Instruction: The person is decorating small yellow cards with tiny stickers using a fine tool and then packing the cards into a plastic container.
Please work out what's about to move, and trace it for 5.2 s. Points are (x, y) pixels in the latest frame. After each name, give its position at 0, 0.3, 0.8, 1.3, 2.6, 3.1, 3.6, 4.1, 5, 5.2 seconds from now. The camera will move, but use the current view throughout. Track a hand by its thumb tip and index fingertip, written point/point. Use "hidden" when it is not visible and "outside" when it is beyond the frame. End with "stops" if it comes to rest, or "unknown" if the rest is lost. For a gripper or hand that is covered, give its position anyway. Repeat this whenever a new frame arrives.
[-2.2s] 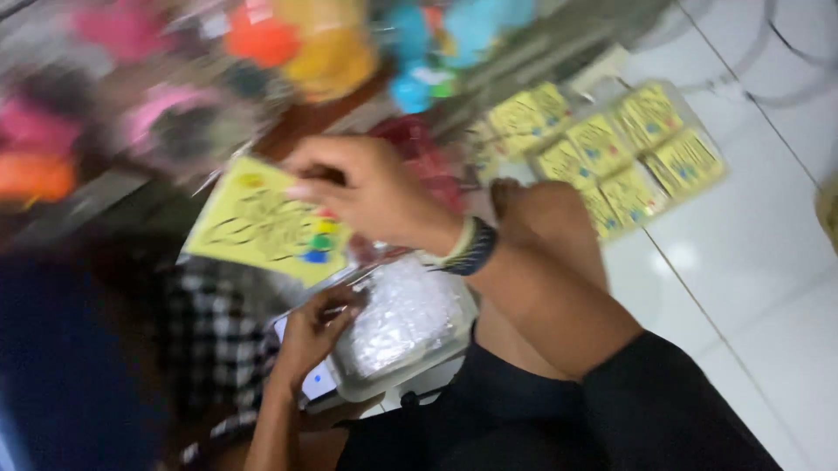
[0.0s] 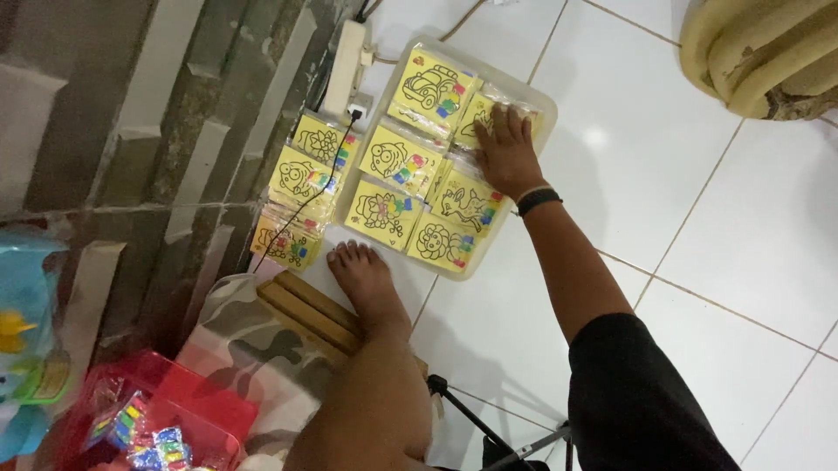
yellow picture card in clear sleeve: (495, 126) (492, 129) (292, 170) stops
left hand: (358, 269)/(351, 254) (330, 257)/(346, 252) (337, 453)/(346, 443) outside outside outside outside outside outside outside
right hand: (478, 157)/(477, 127) (474, 162)/(473, 133) (484, 327)/(477, 307) outside outside outside outside outside outside outside

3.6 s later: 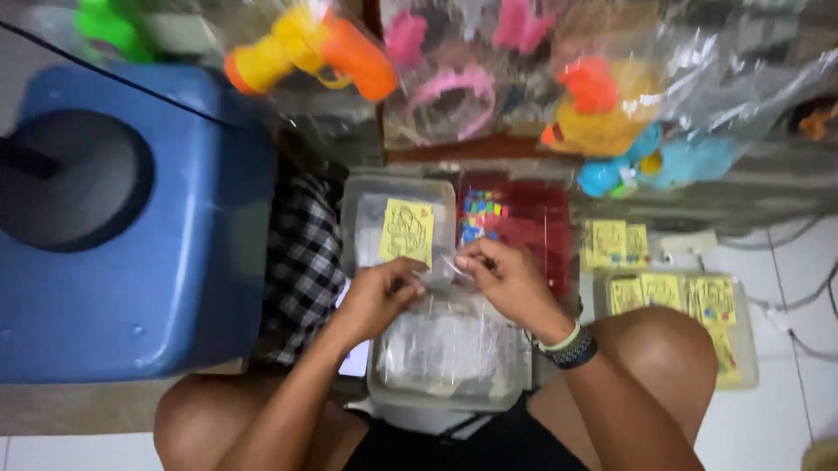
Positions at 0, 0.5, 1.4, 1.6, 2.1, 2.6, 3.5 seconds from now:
empty clear plastic sleeve: (441, 273) (452, 268) (448, 300) (452, 297) (462, 268) (468, 274) (462, 258)
left hand: (416, 297)/(424, 277) (413, 288)/(422, 276) (442, 309)/(444, 270) (434, 285)/(415, 237) (433, 281)/(438, 268) (435, 284)/(436, 272) (429, 281)/(432, 275)
right hand: (464, 268)/(458, 262) (477, 242)/(469, 233) (442, 262)/(434, 241) (469, 246)/(454, 237) (470, 253)/(471, 240) (477, 241)/(480, 234) (484, 245)/(491, 228)

